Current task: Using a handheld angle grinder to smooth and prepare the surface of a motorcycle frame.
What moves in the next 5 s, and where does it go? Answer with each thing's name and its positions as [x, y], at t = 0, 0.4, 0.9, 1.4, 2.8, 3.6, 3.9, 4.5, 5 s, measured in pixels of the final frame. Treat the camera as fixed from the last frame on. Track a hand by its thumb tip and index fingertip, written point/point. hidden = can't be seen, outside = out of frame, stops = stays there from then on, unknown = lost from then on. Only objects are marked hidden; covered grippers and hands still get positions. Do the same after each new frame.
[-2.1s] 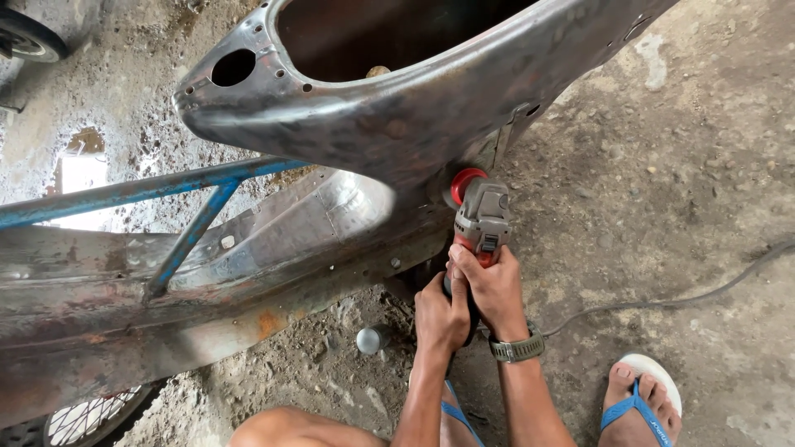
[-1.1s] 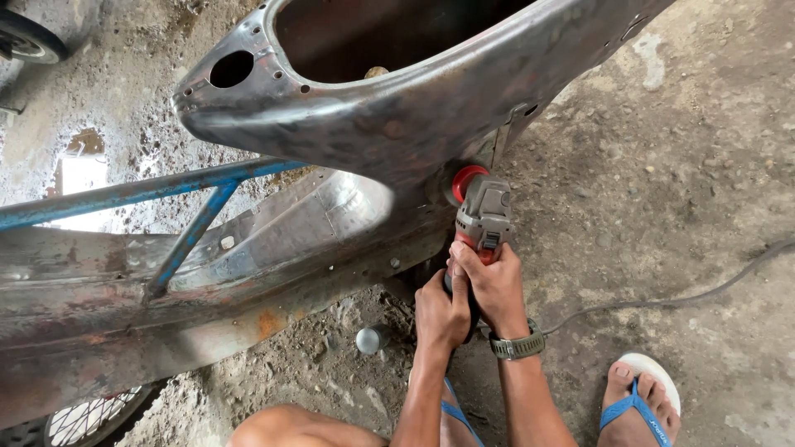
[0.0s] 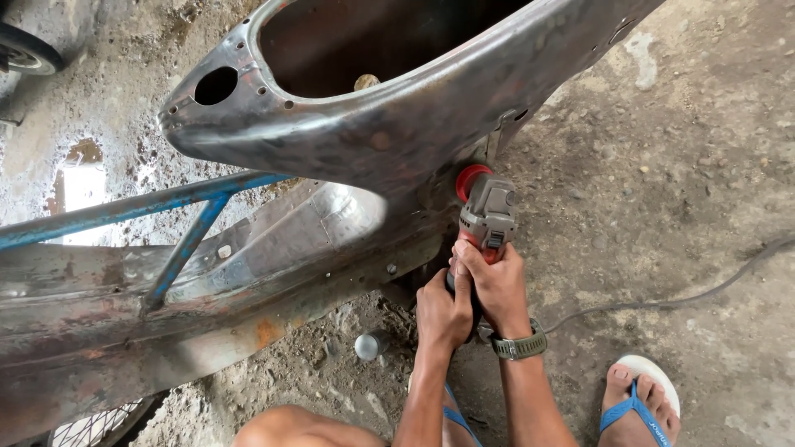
gray and red angle grinder: [484, 226] [485, 225] [486, 225] [487, 224] [496, 221] stops
left hand: [456, 262]/[465, 289] [455, 261]/[466, 287] [460, 263]/[465, 289] [462, 261]/[468, 289] [470, 260]/[474, 287] stops

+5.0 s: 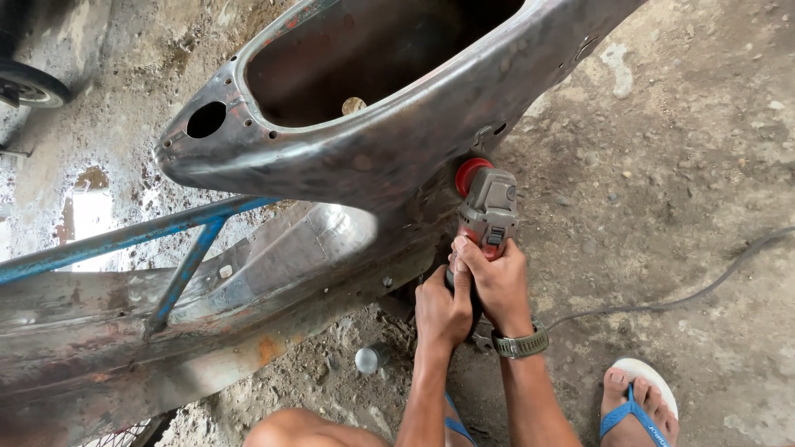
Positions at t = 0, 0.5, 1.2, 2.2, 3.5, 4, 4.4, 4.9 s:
right hand: [444, 238]/[460, 245] [450, 238]/[461, 240] [447, 236]/[460, 236] [448, 236]/[461, 234] [455, 229]/[464, 230] stops

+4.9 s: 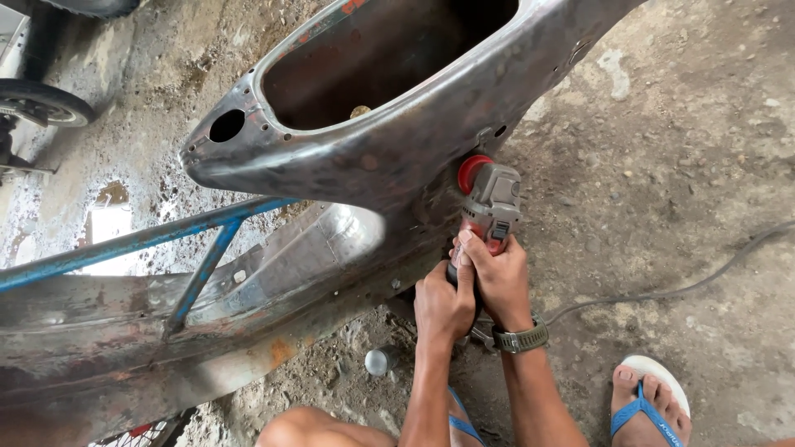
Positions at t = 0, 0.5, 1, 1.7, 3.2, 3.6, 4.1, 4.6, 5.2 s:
right hand: [461, 234]/[469, 234] [453, 236]/[464, 236] [447, 238]/[461, 241] [440, 242]/[455, 246] [442, 237]/[458, 246] [442, 237]/[456, 241] stops

